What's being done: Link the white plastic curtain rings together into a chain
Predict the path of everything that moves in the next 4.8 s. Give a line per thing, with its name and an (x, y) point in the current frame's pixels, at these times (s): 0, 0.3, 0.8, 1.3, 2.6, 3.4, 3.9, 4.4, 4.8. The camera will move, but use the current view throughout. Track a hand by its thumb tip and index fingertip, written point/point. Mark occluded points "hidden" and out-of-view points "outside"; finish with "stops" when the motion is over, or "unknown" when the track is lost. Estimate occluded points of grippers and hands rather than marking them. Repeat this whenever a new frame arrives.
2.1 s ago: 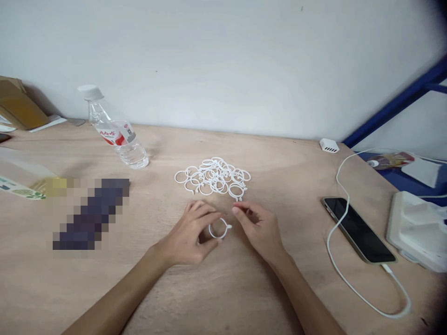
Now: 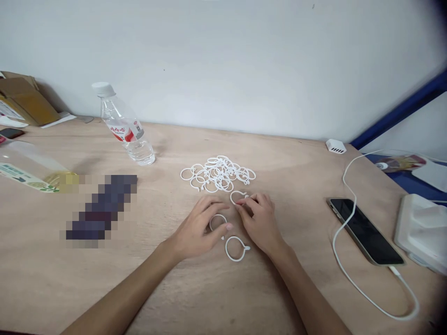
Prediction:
white plastic curtain ring: (238, 197) (222, 207) (219, 211) (219, 210) (221, 214) (218, 211) (218, 217) stops
white plastic curtain ring: hidden hidden (198, 183) (198, 183) (198, 183) (198, 183) (198, 183) (202, 192) (217, 211)
left hand: (229, 225)/(233, 209) (218, 204)/(219, 197) (222, 211)/(223, 200) (224, 217)/(224, 203) (226, 223)/(226, 206) (227, 216)/(231, 213) (226, 226)/(228, 205) (201, 197)/(203, 197) (217, 215)/(218, 216)
right hand: (239, 204)/(236, 205) (225, 216)/(221, 215) (229, 212)/(225, 212) (229, 212)/(227, 215) (233, 207)/(228, 206) (232, 206)/(228, 208) (234, 201)/(227, 203) (235, 202)/(234, 209) (227, 209)/(220, 204)

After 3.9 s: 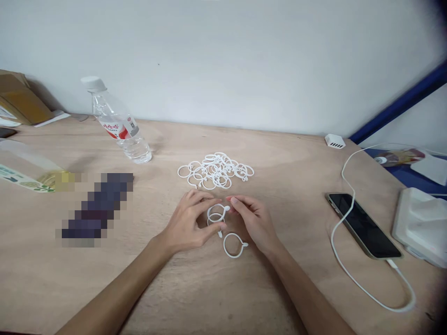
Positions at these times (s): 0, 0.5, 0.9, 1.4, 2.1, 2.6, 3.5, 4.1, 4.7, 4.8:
white plastic curtain ring: (216, 213) (207, 225) stops
white plastic curtain ring: (195, 181) (199, 188) (214, 207) (213, 208) (207, 251) stops
white plastic curtain ring: hidden hidden hidden hidden hidden (211, 199) (215, 202) (214, 206) (221, 224) (224, 223)
left hand: (224, 222)/(226, 202) (199, 194)/(201, 194) (215, 212)/(216, 212) (222, 213)/(223, 202) (211, 203)/(216, 193) (213, 207)/(212, 208) (217, 214)/(219, 201) (221, 215)/(221, 196) (224, 229)/(226, 216) (223, 218)/(225, 210)
right hand: (231, 198)/(225, 199) (232, 198)/(232, 205) (224, 205)/(218, 201) (226, 203)/(221, 203) (223, 211)/(219, 219) (226, 206)/(215, 196) (228, 202)/(222, 200) (226, 204)/(218, 201) (234, 202)/(231, 197) (234, 202)/(230, 201)

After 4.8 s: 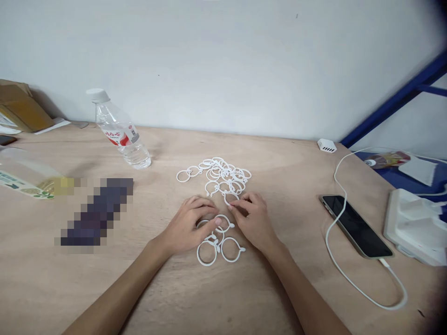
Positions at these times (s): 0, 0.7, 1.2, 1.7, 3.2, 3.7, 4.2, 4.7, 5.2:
white plastic curtain ring: (231, 198) (218, 206) (212, 215) (215, 203) (216, 231) stops
white plastic curtain ring: hidden (215, 203) (200, 190) (197, 183) (192, 195) stops
white plastic curtain ring: hidden (236, 190) (236, 190) (236, 190) (236, 191) (228, 193) (218, 199) (219, 201) (222, 198)
white plastic curtain ring: hidden hidden (238, 187) (238, 187) (236, 188) (227, 193) (215, 198) (217, 199) (222, 195)
left hand: (221, 221)/(223, 214) (220, 211)/(218, 193) (195, 188)/(193, 185) (203, 197)/(207, 189) (227, 236)/(230, 228) (218, 211)/(223, 205) (211, 206)/(211, 193) (213, 208)/(218, 209) (214, 208)/(213, 196)
right hand: (232, 206)/(228, 205) (217, 211)/(216, 216) (213, 225)/(215, 232) (216, 214)/(213, 217) (242, 201)/(233, 190) (232, 202)/(226, 202) (230, 202)/(223, 203) (225, 204)/(220, 208) (231, 198)/(225, 204)

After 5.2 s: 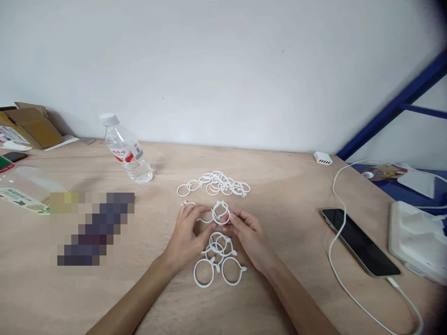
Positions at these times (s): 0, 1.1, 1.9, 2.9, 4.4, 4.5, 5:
white plastic curtain ring: (221, 213) (212, 230) (223, 250) stops
white plastic curtain ring: (221, 209) (221, 212) (221, 211) (210, 223) (223, 235) stops
left hand: (213, 222)/(212, 211) (221, 238)/(223, 218) (220, 247)/(226, 229) (218, 231)/(211, 217) (201, 219)/(206, 220) (201, 217)/(208, 216) (204, 224)/(214, 218)
right hand: (229, 213)/(224, 218) (224, 221)/(220, 221) (222, 216)/(220, 219) (222, 220)/(217, 215) (226, 221)/(217, 217) (226, 223)/(216, 217) (220, 225)/(217, 211)

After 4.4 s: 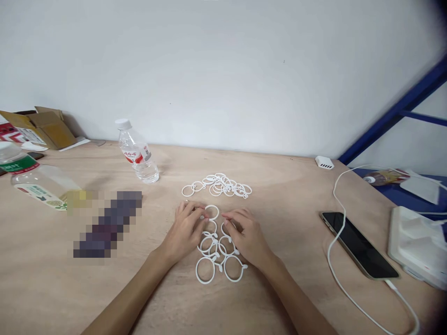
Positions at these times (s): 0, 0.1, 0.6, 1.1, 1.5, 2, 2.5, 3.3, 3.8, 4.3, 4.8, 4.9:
white plastic curtain ring: (191, 208) (191, 208) (191, 208) (191, 208) (191, 208) (191, 208) (191, 208) (191, 209) (217, 218) (222, 224) (211, 218) (213, 222)
white plastic curtain ring: (211, 212) (212, 210) (216, 216) (213, 216) (204, 207) (203, 212) (210, 223) (211, 240) (211, 240) (211, 240) hidden hidden
left hand: (205, 218)/(209, 219) (205, 216)/(211, 215) (208, 222)/(217, 217) (212, 217)/(214, 209) (209, 212)/(208, 202) (209, 215)/(206, 202) (216, 229)/(216, 214) (196, 210)/(188, 206) (212, 226)/(215, 227) (225, 237)/(222, 216) (215, 227)/(217, 207) (217, 230)/(220, 211)
right hand: (228, 220)/(220, 217) (228, 222)/(218, 217) (223, 224)/(219, 211) (213, 227)/(209, 238) (215, 226)/(212, 216) (214, 229)/(205, 224) (221, 221)/(214, 217) (220, 228)/(223, 243) (231, 212)/(225, 202) (229, 212)/(225, 211) (227, 215)/(221, 208) (224, 218)/(217, 211)

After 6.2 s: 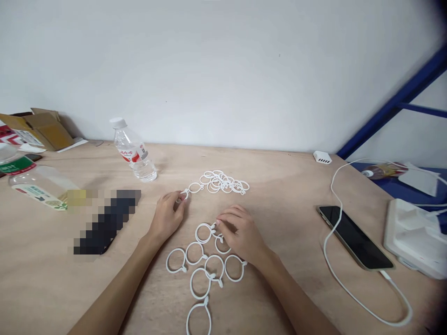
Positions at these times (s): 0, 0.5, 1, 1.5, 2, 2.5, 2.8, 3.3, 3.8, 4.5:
white plastic curtain ring: (182, 195) (208, 214) (209, 219) (210, 231) (208, 240) (208, 240) (208, 240) (208, 240) (208, 240) hidden
white plastic curtain ring: (195, 187) (195, 187) (195, 187) (195, 187) (195, 187) (196, 195) (203, 197) (216, 212) (215, 216) (219, 225)
white plastic curtain ring: hidden hidden hidden hidden hidden hidden (214, 187) (214, 187) (214, 187) (213, 200)
left hand: (185, 200)/(186, 201) (209, 222)/(212, 211) (210, 226)/(211, 219) (194, 203)/(195, 192) (190, 202)/(189, 186) (196, 198)/(196, 197) (203, 204)/(203, 196) (217, 217)/(218, 205) (208, 202)/(212, 191) (210, 203)/(211, 201)
right hand: (220, 219)/(214, 225) (221, 213)/(215, 204) (220, 216)/(214, 214) (216, 225)/(210, 226) (215, 226)/(211, 227) (221, 219)/(215, 219) (227, 212)/(219, 208) (225, 208)/(219, 207) (226, 211)/(219, 212) (221, 216)/(216, 219)

